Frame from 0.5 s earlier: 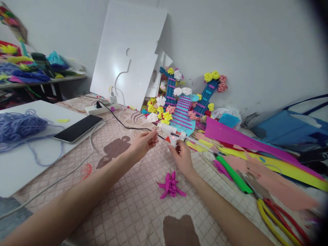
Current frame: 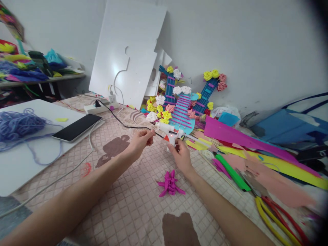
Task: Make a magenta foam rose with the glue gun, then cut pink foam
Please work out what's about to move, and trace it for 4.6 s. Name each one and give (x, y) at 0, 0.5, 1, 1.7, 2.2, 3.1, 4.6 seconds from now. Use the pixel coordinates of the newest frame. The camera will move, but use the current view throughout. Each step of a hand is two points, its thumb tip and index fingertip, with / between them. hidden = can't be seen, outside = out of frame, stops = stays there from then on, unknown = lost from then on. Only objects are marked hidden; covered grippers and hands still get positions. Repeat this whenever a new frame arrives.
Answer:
white hot glue gun: (170, 131) (169, 130) (186, 127) (172, 131) (170, 131) (180, 129) (160, 144)
left hand: (157, 130)/(154, 136) (153, 130)/(152, 137) (146, 126)/(145, 133) (161, 130)/(158, 135) (159, 131)/(152, 136) (150, 131)/(146, 132) (139, 115)/(137, 112)
right hand: (170, 144)/(170, 144) (169, 145)/(170, 144) (177, 140)/(177, 141) (169, 146)/(170, 145) (169, 145)/(169, 144) (175, 143)/(174, 141) (166, 154)/(166, 147)

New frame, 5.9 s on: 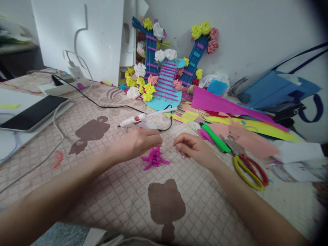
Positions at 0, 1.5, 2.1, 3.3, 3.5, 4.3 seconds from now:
magenta foam rose: (154, 159) (154, 159) (154, 159) (161, 155) stops
thin wooden skewer: (207, 143) (168, 155) (171, 164) (173, 166) stops
left hand: (158, 144)/(160, 151) (145, 159)/(143, 161) (147, 163)/(149, 158) (156, 164)/(157, 163) (155, 166)/(157, 165) (160, 170)/(161, 167)
right hand: (177, 145)/(178, 149) (169, 159)/(169, 159) (176, 165)/(173, 165) (176, 168)/(174, 169) stops

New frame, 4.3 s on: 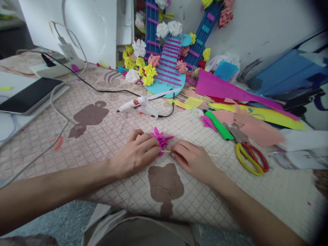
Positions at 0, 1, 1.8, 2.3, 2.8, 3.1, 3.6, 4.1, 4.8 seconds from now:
thin wooden skewer: (171, 152) (164, 151) (199, 153) (200, 157) (197, 153) stops
left hand: (160, 154)/(161, 152) (160, 150)/(156, 152) (158, 153)/(161, 154) (157, 152)/(159, 151) (156, 151)/(158, 151) stops
right hand: (173, 154)/(173, 155) (165, 154)/(165, 151) (164, 153)/(163, 153) (162, 153)/(161, 153) (164, 152)/(162, 154) (164, 152)/(162, 154) (162, 152)/(161, 150) (164, 151)/(162, 151) (164, 150)/(162, 152)

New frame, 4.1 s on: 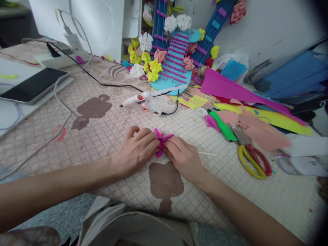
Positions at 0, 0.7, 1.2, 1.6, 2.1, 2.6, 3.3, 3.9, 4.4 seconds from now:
white hot glue gun: (142, 98) (142, 98) (142, 98) (142, 98) (142, 98) (149, 101) (184, 143) (174, 146) (174, 148)
magenta foam rose: (161, 142) (161, 142) (161, 142) (159, 143) (144, 142) stops
thin wooden skewer: (200, 152) (200, 151) (177, 150) (202, 133) hidden hidden (191, 120) stops
left hand: (159, 146)/(158, 147) (158, 145)/(157, 147) (158, 147)/(156, 148) (156, 148)/(155, 151) (135, 147)/(141, 151) (135, 152)/(141, 151) (131, 153)/(139, 157) stops
right hand: (166, 148)/(164, 148) (166, 148)/(164, 149) (178, 151)/(175, 152) (206, 138)/(203, 139) (183, 117)/(184, 111) (148, 115)/(151, 113) (184, 156)/(185, 158) (178, 157)/(180, 161) (180, 158)/(183, 162)

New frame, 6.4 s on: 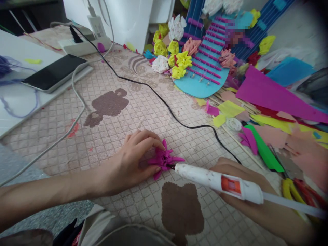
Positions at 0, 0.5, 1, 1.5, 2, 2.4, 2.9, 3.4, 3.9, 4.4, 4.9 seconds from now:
white hot glue gun: (229, 185) (231, 189) (255, 165) (205, 79) (161, 80) (156, 87) (153, 87) stops
right hand: (214, 186)/(212, 188) (217, 190)/(214, 192) (226, 175)/(223, 167) (191, 99)/(189, 96) (156, 94)/(158, 94) (153, 100)/(157, 93) (155, 100)/(155, 97) (157, 105)/(159, 92) (170, 108)/(170, 91) (184, 178)/(169, 175) (179, 178)/(163, 173)

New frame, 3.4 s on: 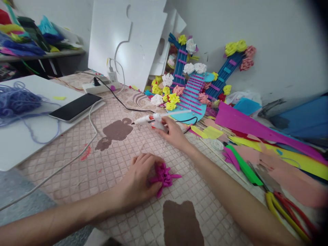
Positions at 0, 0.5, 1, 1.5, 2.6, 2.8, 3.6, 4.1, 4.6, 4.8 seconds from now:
thin wooden skewer: (224, 161) (224, 161) (224, 161) (224, 161) (224, 161) (224, 161) hidden hidden (220, 155) (225, 159)
left hand: (157, 182)/(164, 168) (158, 180)/(163, 168) (159, 179)/(164, 168) (158, 180)/(164, 167) (158, 179)/(163, 167) (158, 179)/(163, 167) (158, 179)/(163, 167) (159, 177)/(162, 165) (162, 176)/(166, 164) (164, 177)/(166, 162)
right hand: (156, 130)/(158, 121) (167, 133)/(166, 121) (182, 193)/(169, 188) (178, 194)/(164, 188) (207, 164)/(199, 172) (204, 166)/(195, 173) (215, 161)/(214, 166) (245, 155)/(245, 162) (223, 163)/(221, 156) (220, 162)/(224, 156)

